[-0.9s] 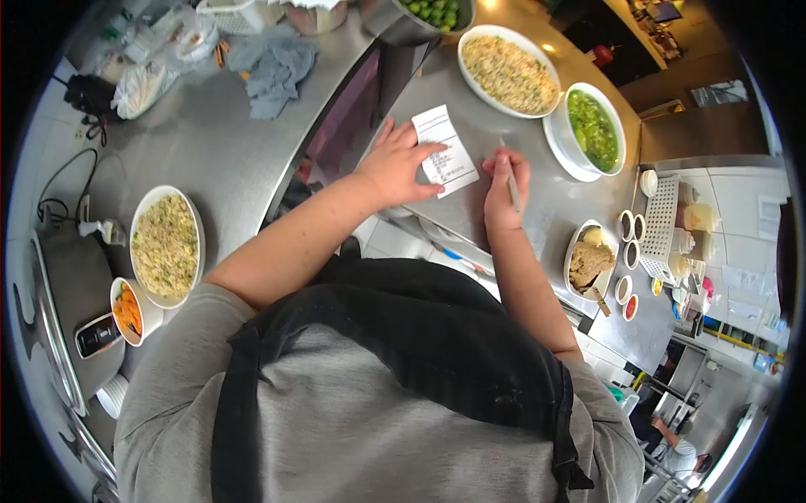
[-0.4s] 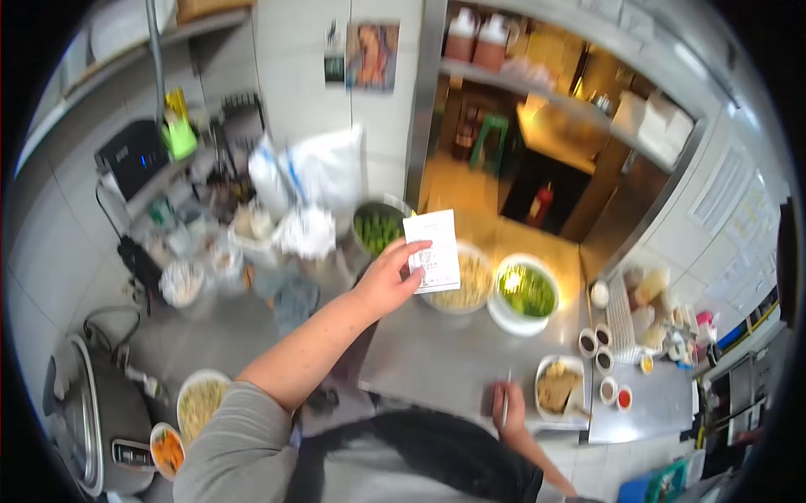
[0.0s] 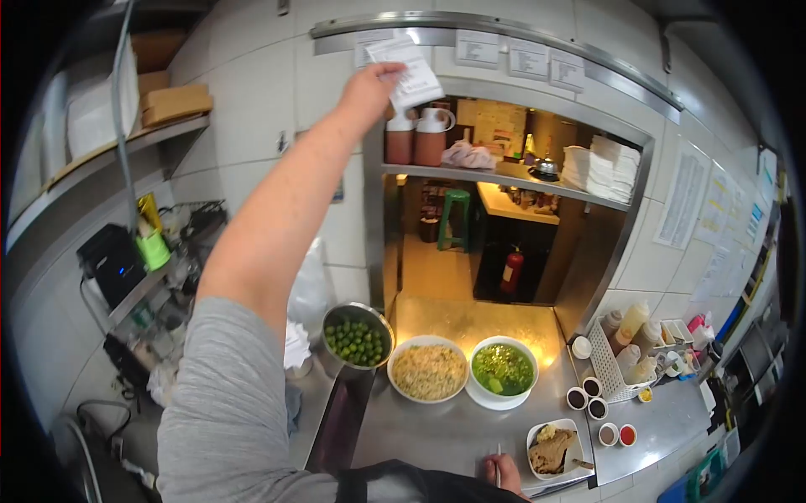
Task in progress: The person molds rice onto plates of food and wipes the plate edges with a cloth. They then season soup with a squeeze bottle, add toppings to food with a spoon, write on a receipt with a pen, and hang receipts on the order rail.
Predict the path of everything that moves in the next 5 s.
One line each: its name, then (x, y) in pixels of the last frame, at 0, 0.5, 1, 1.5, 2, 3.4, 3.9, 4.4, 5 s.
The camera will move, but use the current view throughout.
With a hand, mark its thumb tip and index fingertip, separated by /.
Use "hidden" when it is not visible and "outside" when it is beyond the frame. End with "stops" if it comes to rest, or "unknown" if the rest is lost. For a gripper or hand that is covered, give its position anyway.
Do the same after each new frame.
white paper receipt: (405, 72) (342, 51) (333, 46) (338, 40) (358, 81) (287, 336) hidden hidden hidden
white pen: (499, 468) (497, 452) (497, 452) (497, 453) (498, 455) (493, 472) (358, 434) (233, 453) hidden
white bowl of fried rice: outside outside outside outside outside outside outside outside (227, 495)
left hand: (391, 81)/(405, 69) (387, 33)/(389, 25) (309, 51)/(296, 60) (317, 32)/(313, 36) (343, 87)/(343, 83) (275, 344)/(270, 322) (177, 494)/(180, 479) unknown
right hand: (490, 460)/(491, 457) (494, 457)/(490, 458) (492, 456)/(493, 455) (489, 456)/(490, 456) (489, 457)/(490, 456) (485, 458)/(485, 457) (349, 454)/(350, 452) (234, 479)/(231, 466) (254, 471)/(243, 453)

